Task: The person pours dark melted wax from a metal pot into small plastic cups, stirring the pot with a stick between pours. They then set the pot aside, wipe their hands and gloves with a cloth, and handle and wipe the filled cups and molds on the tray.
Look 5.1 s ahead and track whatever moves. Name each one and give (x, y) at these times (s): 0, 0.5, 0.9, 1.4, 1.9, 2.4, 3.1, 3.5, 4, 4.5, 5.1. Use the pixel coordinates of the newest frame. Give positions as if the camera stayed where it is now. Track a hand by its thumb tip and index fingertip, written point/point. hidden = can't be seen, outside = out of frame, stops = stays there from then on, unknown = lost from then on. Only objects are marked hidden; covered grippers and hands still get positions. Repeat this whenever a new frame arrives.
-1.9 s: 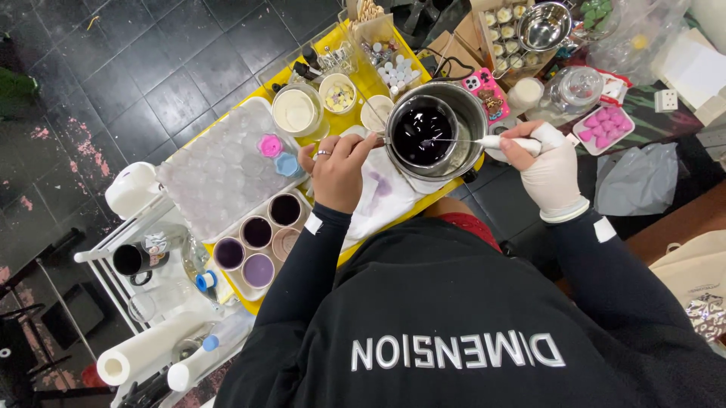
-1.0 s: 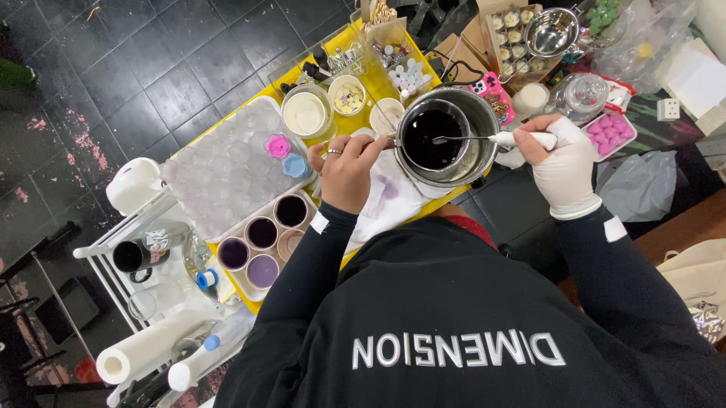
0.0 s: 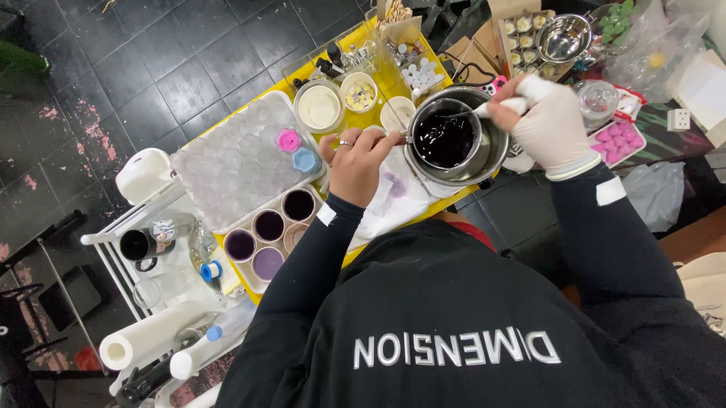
white-handled metal stirring spoon: (481, 111) (488, 111) (482, 119) (476, 121) (477, 121) (482, 113) (477, 122) (475, 124) (472, 121) (466, 120) (466, 120)
small metal wax pot with wooden handle: (444, 136) (454, 136) (460, 142) (460, 146) (460, 145) (467, 138) (464, 146) (465, 150) (466, 150) (453, 148) (453, 148)
folded white wiping tissue: (394, 188) (394, 188) (394, 188) (394, 188) (394, 188) (394, 188) (394, 188) (394, 188) (394, 188) (370, 185) (378, 187)
left hand: (375, 149)/(395, 135) (388, 143)/(405, 133) (401, 141)/(420, 131) (406, 164)/(422, 148) (407, 161)/(420, 143) (415, 145)/(427, 128) (411, 144)/(425, 125) (410, 145)/(425, 128) (404, 149)/(417, 124) (399, 204)/(371, 188) (387, 203)/(382, 198)
right hand: (490, 110)/(499, 103) (506, 113)/(509, 95) (511, 92)/(498, 91) (504, 97)/(500, 92) (506, 103)/(504, 95) (505, 93)/(497, 84) (503, 96)/(497, 85) (502, 99)/(495, 90) (500, 97)/(493, 88) (536, 56)/(534, 41) (561, 63)/(561, 69)

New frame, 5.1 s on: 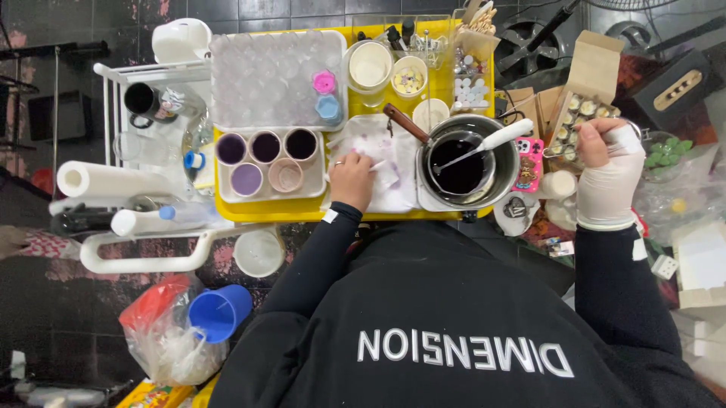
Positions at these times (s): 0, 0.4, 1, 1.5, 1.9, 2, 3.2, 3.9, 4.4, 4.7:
folded white wiping tissue: (379, 165) (367, 172) (344, 179) (360, 201) (358, 196) (356, 191) (281, 152) (272, 159) (293, 181) (289, 152)
small clear plastic mold cup: hidden hidden hidden hidden hidden (272, 90) hidden hidden (278, 151) (280, 147)
left hand: (373, 173)/(371, 166) (351, 174)/(344, 144) (282, 133)/(274, 107) (288, 102)/(288, 87) (287, 112)/(279, 82) (280, 113)/(271, 80) (245, 125)/(290, 110) (256, 120)/(295, 114) (253, 128)/(286, 122) (262, 132)/(295, 108)
right hand: (588, 127)/(585, 134) (503, 155)/(503, 159) (323, 177)/(328, 162) (345, 197)/(348, 184) (342, 190)/(343, 180) (340, 185)/(341, 175) (277, 174)/(257, 140) (276, 178)/(251, 154) (305, 192)/(272, 176) (294, 172)/(262, 143)

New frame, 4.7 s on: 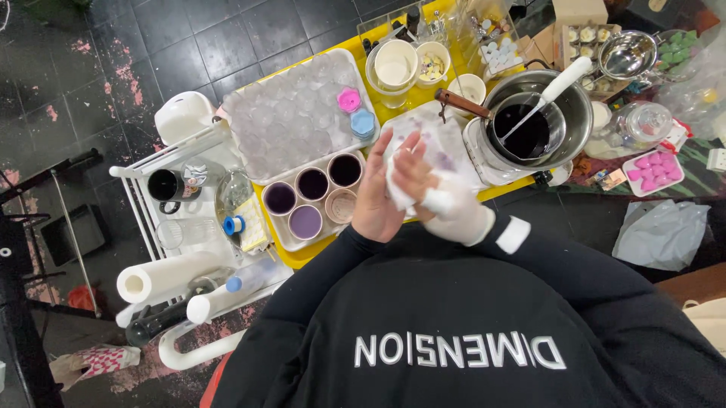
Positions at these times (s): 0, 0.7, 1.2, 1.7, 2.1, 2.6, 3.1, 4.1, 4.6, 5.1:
folded white wiping tissue: (404, 176) (392, 208) (443, 191) (465, 158) (397, 196) (393, 216) (406, 213) (448, 196) (435, 176) (415, 178)
small clear plastic mold cup: (379, 177) (378, 166) (416, 184) (379, 166) (391, 175) (382, 179) (375, 170) (414, 191) (410, 177) (399, 178)
left hand: (381, 165)/(391, 133) (347, 158)/(365, 133) (438, 207)/(417, 155) (353, 167)/(356, 129) (370, 159)/(393, 135) (357, 162)/(385, 129) (340, 166)/(367, 127) (424, 203)/(416, 166) (385, 166)/(411, 142) (374, 171)/(384, 136)
right hand: (418, 193)/(395, 175) (416, 213)/(386, 203) (440, 180)/(411, 158) (476, 163)/(465, 140) (415, 214)/(383, 206) (407, 227)/(379, 217) (425, 215)/(389, 209) (454, 178)/(422, 174) (451, 189)/(438, 162) (415, 198)/(408, 160)

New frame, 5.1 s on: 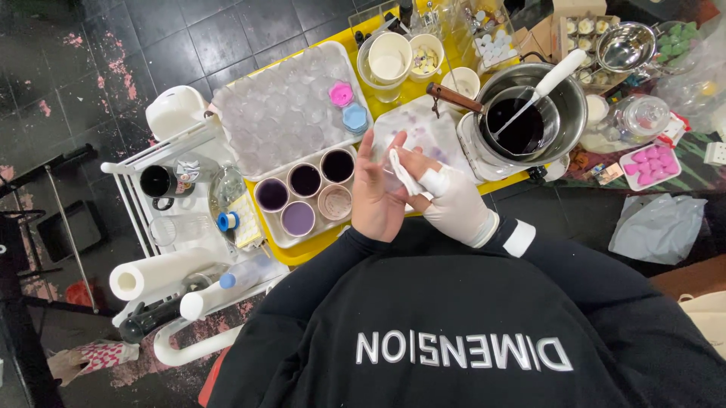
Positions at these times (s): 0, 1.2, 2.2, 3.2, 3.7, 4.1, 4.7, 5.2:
folded white wiping tissue: (405, 173) (457, 188) (437, 194) (392, 206) (418, 163) (376, 209) (406, 200) (410, 206)
small clear plastic mold cup: (390, 173) hidden (384, 131) stops
small clear plastic mold cup: hidden hidden hidden (370, 187) (381, 195) (367, 209) (391, 205) (411, 194)
left hand: (364, 167)/(375, 131) (397, 136)/(395, 104) (316, 154)/(304, 130) (378, 195)/(365, 166) (381, 212)/(372, 179) (369, 218)/(375, 192) (402, 219)/(396, 182) (358, 179)/(418, 161)
right hand: (406, 194)/(398, 155) (463, 188)/(452, 178) (444, 186)/(432, 181) (391, 201)/(375, 184) (415, 174)/(410, 148) (380, 225)/(360, 193) (397, 229)/(390, 182) (423, 218)/(399, 204)

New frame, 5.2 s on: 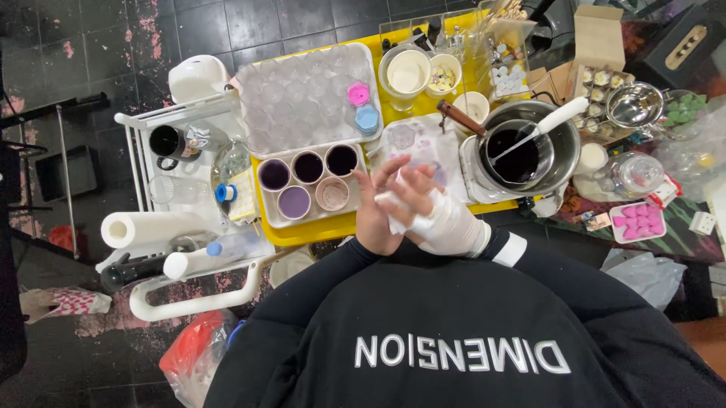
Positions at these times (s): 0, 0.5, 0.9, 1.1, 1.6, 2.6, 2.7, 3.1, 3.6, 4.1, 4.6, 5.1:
folded white wiping tissue: (395, 206) (437, 192) (430, 217) (434, 203) (383, 174) (414, 155) (396, 151) (412, 174) (427, 175) (367, 153) (402, 175) (380, 188)
small clear plastic mold cup: (397, 196) (422, 187) (402, 190) (375, 179) (373, 167) (369, 140) (372, 142) (379, 154) (364, 129) (360, 136) (356, 143) (366, 139)
left hand: (350, 171)/(410, 165) (395, 196)/(390, 148) (379, 194)/(388, 153) (340, 176)/(362, 145) (342, 147)/(385, 139) (365, 153)/(382, 128) (368, 153)/(389, 120) (404, 179)/(391, 117) (361, 145)/(365, 107) (350, 126)/(384, 119) (324, 123)/(371, 122) (341, 130)/(387, 113)
right hand: (405, 220)/(384, 202) (426, 209)/(424, 174) (422, 221)/(416, 208) (429, 208)/(417, 190) (389, 195)/(365, 168) (441, 149)/(430, 134) (406, 156)/(410, 125) (397, 175)/(388, 151) (425, 173)/(419, 165) (380, 165)/(360, 132) (412, 185)/(393, 169) (388, 193)/(365, 179)

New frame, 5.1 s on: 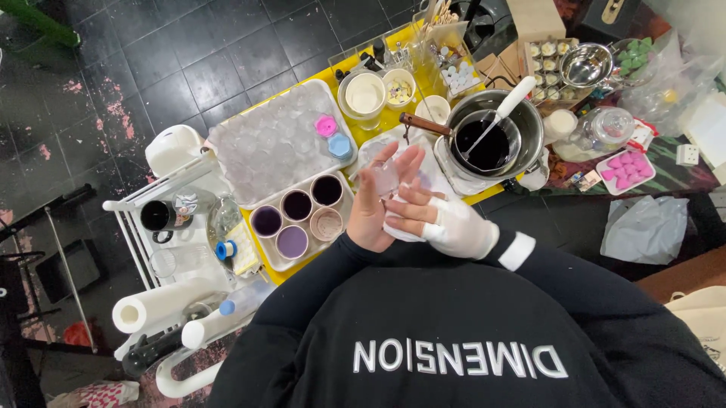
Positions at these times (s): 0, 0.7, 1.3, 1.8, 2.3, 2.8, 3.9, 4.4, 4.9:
folded white wiping tissue: (406, 219) (408, 220) (434, 191) (447, 192) (460, 208) (470, 205) (436, 202) stops
small clear plastic mold cup: (385, 178) (385, 184) (392, 188) (438, 211) (408, 180) hidden (401, 134) stops
left hand: (359, 175)/(395, 146) (362, 186)/(388, 168) (385, 202)/(393, 162) (453, 231)/(439, 193) (416, 198)/(405, 165) (410, 151)/(401, 118) (308, 178)/(281, 162) (298, 174)/(279, 156) (295, 171)/(273, 153)
right hand: (414, 221)/(391, 214) (413, 217)/(391, 214) (440, 203)/(427, 186) (458, 171)/(419, 186) (460, 192)/(447, 198) (471, 199)/(457, 190) (434, 197)/(422, 191) stops

